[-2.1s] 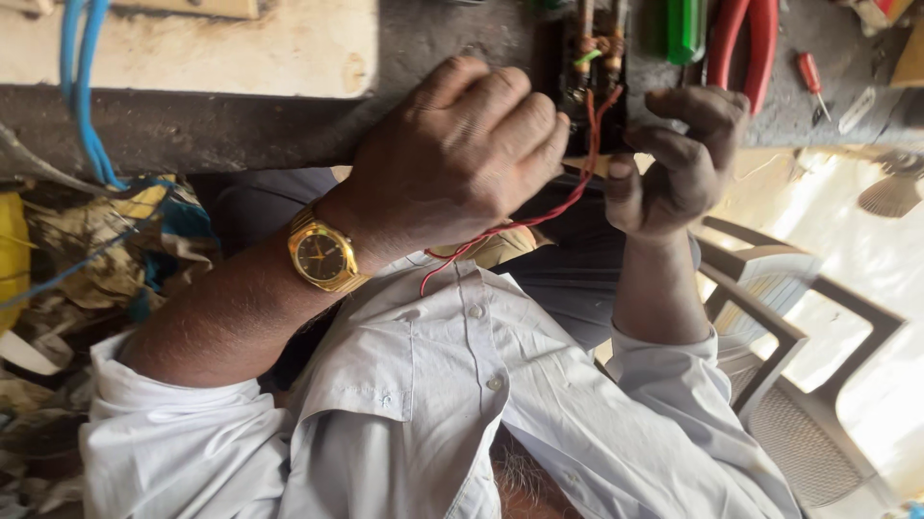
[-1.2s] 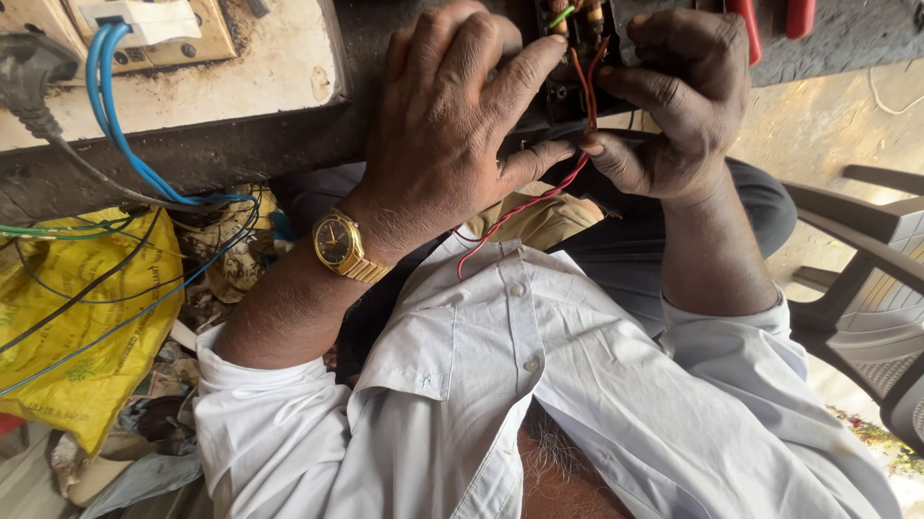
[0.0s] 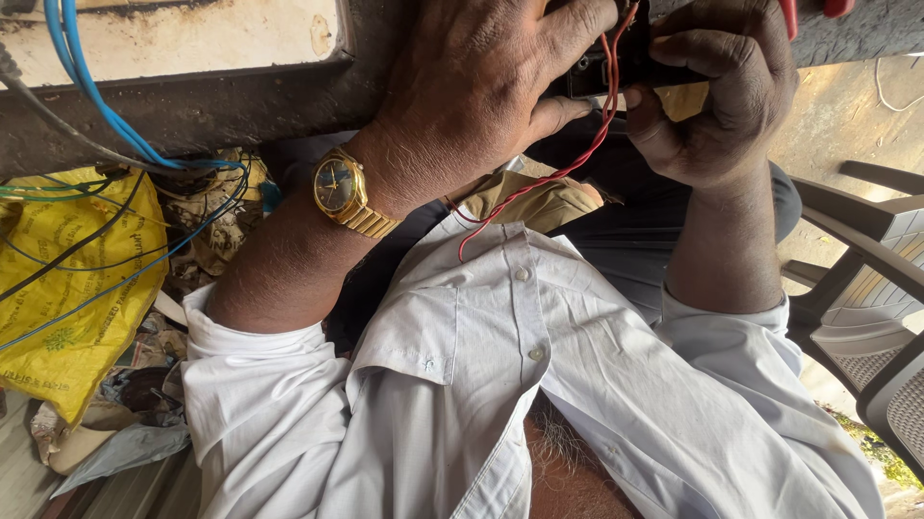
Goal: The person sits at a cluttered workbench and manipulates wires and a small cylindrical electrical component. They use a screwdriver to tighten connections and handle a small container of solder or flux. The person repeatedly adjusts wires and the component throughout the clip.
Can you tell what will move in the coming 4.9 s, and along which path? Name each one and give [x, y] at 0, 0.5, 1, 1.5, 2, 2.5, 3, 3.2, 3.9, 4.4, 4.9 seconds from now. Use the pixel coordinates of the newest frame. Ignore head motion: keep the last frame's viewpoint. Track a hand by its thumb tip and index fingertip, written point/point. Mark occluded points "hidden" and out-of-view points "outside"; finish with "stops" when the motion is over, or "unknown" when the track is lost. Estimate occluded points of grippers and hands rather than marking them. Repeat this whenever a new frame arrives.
immersion heater with metal rods and red wires: [606, 36] [608, 35] [609, 38] [598, 30] [602, 52] [623, 80] [623, 80] [623, 80] [623, 80] [623, 80] [595, 82]
black plastic handle cover: hidden hidden hidden hidden outside outside outside outside [689, 75] [696, 60] [596, 15]
left hand: [590, 111]/outside [594, 107]/[608, 0] [594, 109]/outside [579, 114]/outside outside outside outside [542, 80]/[546, 42] [593, 151]/[615, 94] [522, 73]/outside [522, 83]/outside
right hand: [615, 82]/[665, 47] [614, 78]/[664, 44] [622, 78]/[662, 44] [619, 62]/[649, 38] [596, 66]/[628, 37] [586, 68]/[615, 27] [622, 147]/[652, 124] [617, 190]/[660, 133] [716, 168]/[667, 79] [642, 130]/[747, 36] [570, 85]/[651, 10]

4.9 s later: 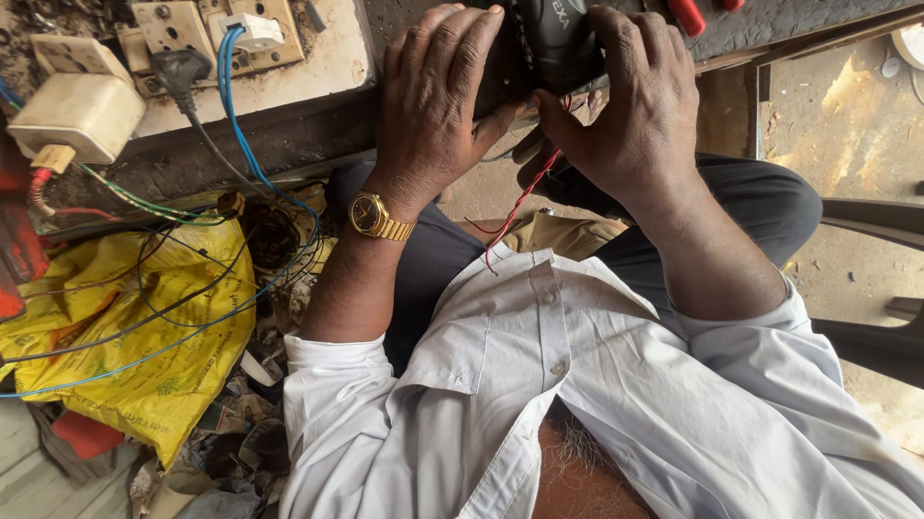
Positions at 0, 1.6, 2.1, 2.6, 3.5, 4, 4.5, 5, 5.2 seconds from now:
immersion heater with metal rods and red wires: [556, 69] [537, 70] [523, 68] [531, 71] [552, 42] [554, 32] [575, 21] [570, 3] [568, 4]
black plastic handle cover: [560, 37] [556, 48] [545, 49] [551, 53] [546, 33] [558, 22] [580, 18] hidden hidden
left hand: [520, 105]/[490, 7] [534, 90]/[529, 5] unknown
right hand: [557, 98]/[599, 23] [565, 96]/[578, 24] [576, 90]/[572, 39] [575, 88]/[568, 42] [557, 77]/[598, 4] [557, 74]/outside [578, 76]/[605, 5] [564, 96]/[574, 20] [564, 97]/[572, 24]

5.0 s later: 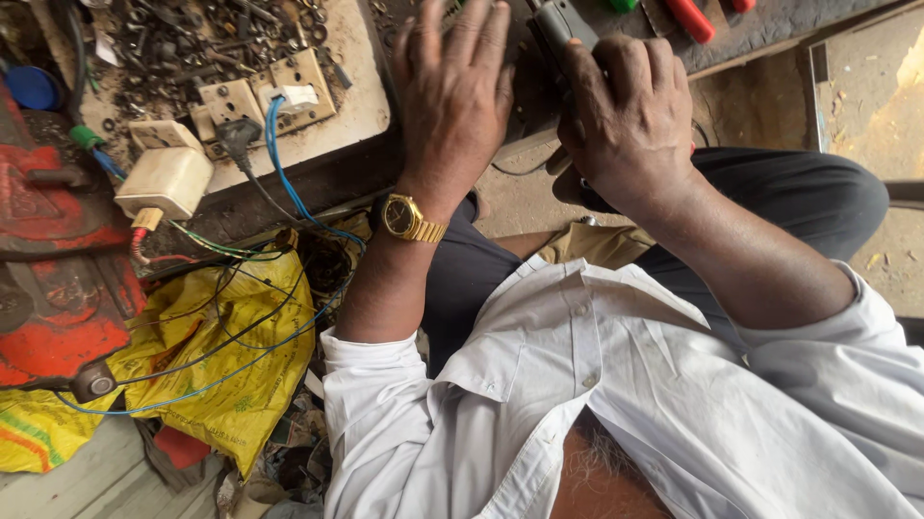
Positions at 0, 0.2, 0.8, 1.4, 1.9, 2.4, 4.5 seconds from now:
immersion heater with metal rods and red wires: [563, 36] [563, 37] [555, 48] [557, 37] [554, 81] [550, 69] [538, 98]
slim green-handled screwdriver: [465, 7] [461, 6] [424, 12] stops
left hand: [512, 67]/[500, 1] [488, 53]/[501, 13] [513, 102]/[492, 49] [567, 54]/[564, 83] [562, 73]/[574, 74] [553, 74]/[566, 43] [529, 61]/[528, 69]
right hand: [577, 116]/[575, 46] [577, 116]/[575, 49] [571, 156]/[552, 71] [569, 115]/[574, 72] [555, 169]/[606, 103] [590, 116]/[583, 69] [571, 105]/[567, 115]

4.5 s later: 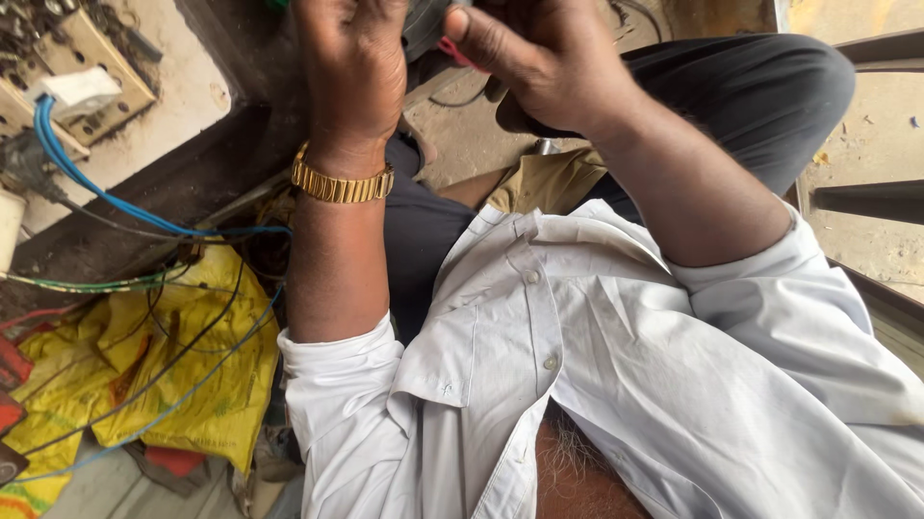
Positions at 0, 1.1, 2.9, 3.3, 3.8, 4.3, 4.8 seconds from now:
immersion heater with metal rods and red wires: [424, 22] outside outside outside outside stops
right hand: [465, 26]/[469, 37] [457, 14]/outside outside outside outside outside outside

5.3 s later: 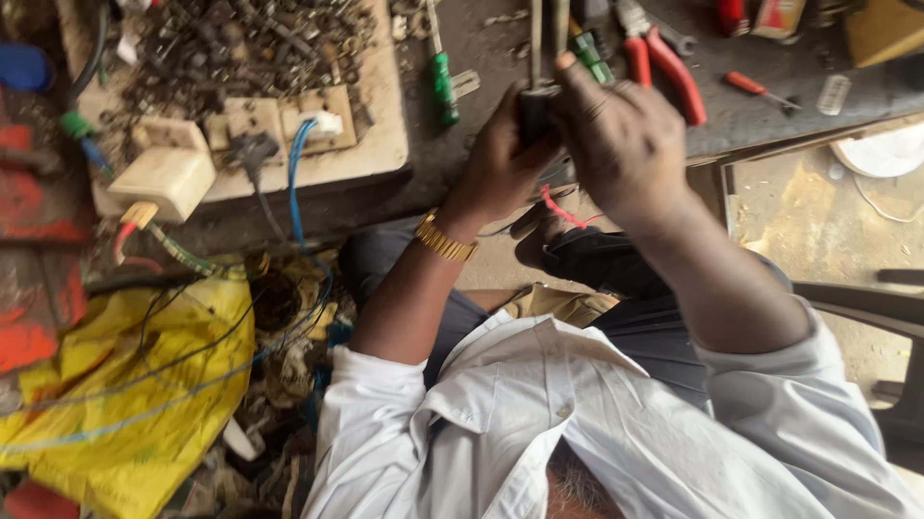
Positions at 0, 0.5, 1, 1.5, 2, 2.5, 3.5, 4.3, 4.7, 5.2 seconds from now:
immersion heater with metal rods and red wires: [539, 112] [537, 126] [541, 126] [541, 153] [542, 154] [541, 141] [547, 142] [547, 131] stops
slim green-handled screwdriver: [442, 76] [442, 76] [442, 76] [442, 76] [477, 19] [737, 5] [724, 49] [654, 183] [645, 183] [629, 182]
left hand: [562, 131]/[556, 108] [560, 126]/[555, 102] [566, 130]/[561, 105] [563, 164]/[570, 127] [563, 168]/[567, 128] [563, 150]/[560, 116] [571, 150]/[569, 117] [571, 135]/[569, 117] stops
right hand: [556, 114]/[565, 55] [675, 88]/[704, 38] [598, 107]/[614, 69] [537, 69]/[502, 50] [503, 99]/[471, 75] [722, 13]/[737, 8] [730, 57]/[715, 36] [633, 188]/[691, 166] [633, 180]/[673, 163] [624, 186]/[645, 166]

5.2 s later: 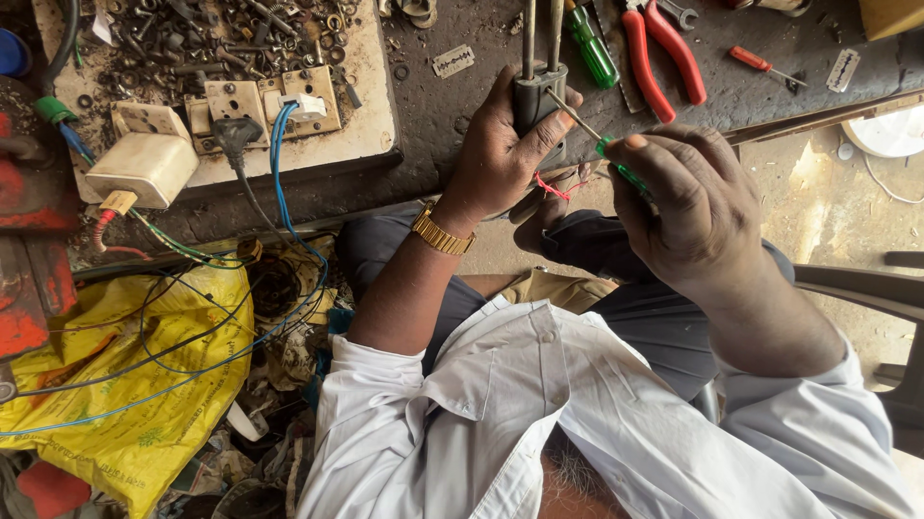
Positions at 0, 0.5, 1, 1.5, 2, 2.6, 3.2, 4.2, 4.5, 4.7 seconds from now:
slim green-handled screwdriver: [618, 161] [611, 145] [620, 143] [617, 144] [627, 143] [620, 138] [615, 150] [618, 134] [615, 141] [608, 136]
right hand: [615, 166]/[634, 144] [601, 156]/[623, 117] [606, 148]/[647, 104] [598, 156]/[631, 112] [597, 153]/[646, 100] [594, 150]/[645, 112] [591, 170]/[633, 130] [603, 143]/[631, 134] [622, 157]/[626, 129] [636, 147]/[623, 118]

